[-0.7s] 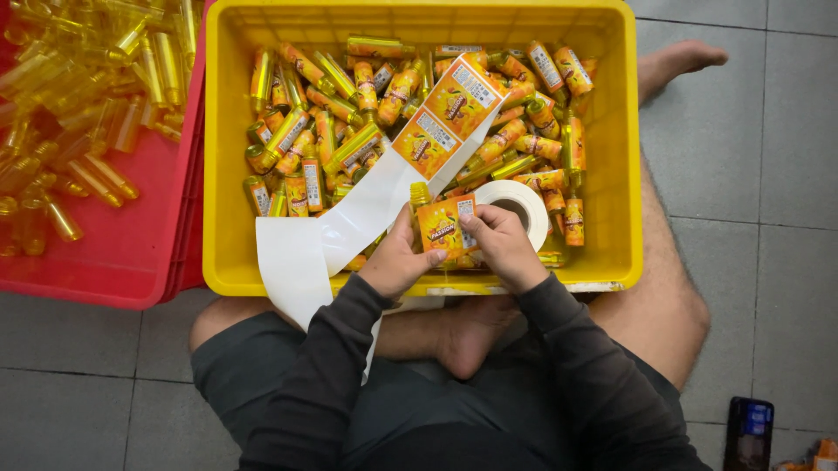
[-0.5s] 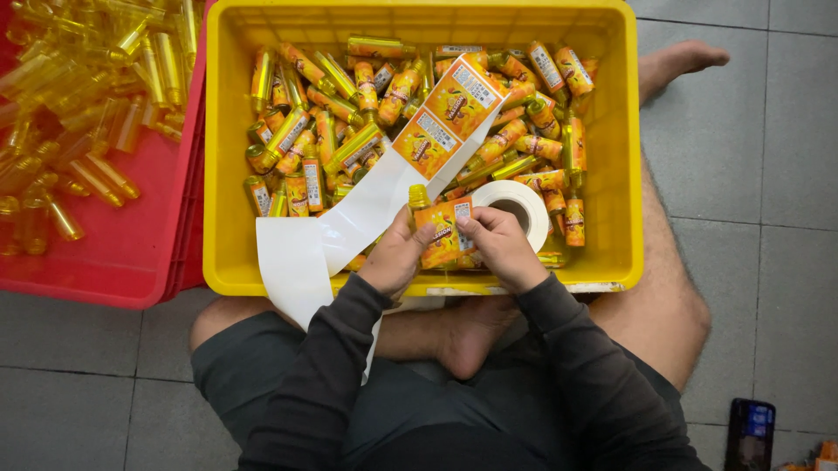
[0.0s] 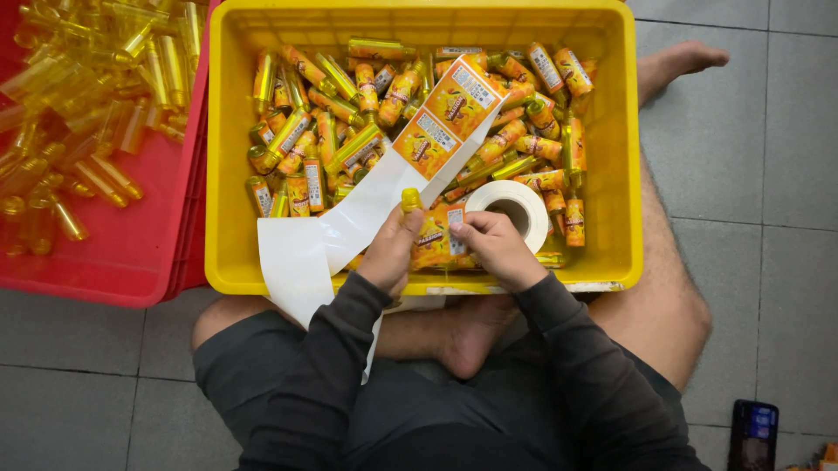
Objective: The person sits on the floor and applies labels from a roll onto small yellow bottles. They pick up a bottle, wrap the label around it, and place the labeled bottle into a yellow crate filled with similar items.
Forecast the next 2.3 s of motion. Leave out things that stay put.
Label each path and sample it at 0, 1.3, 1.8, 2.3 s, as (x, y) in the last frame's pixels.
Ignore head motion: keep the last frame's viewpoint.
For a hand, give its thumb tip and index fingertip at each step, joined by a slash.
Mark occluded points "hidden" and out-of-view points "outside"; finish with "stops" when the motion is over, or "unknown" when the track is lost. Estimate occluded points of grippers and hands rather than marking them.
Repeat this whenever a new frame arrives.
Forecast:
left hand: (420, 217)/(427, 201) (438, 262)/(421, 195) (404, 207)/(419, 195) (425, 221)/(418, 193)

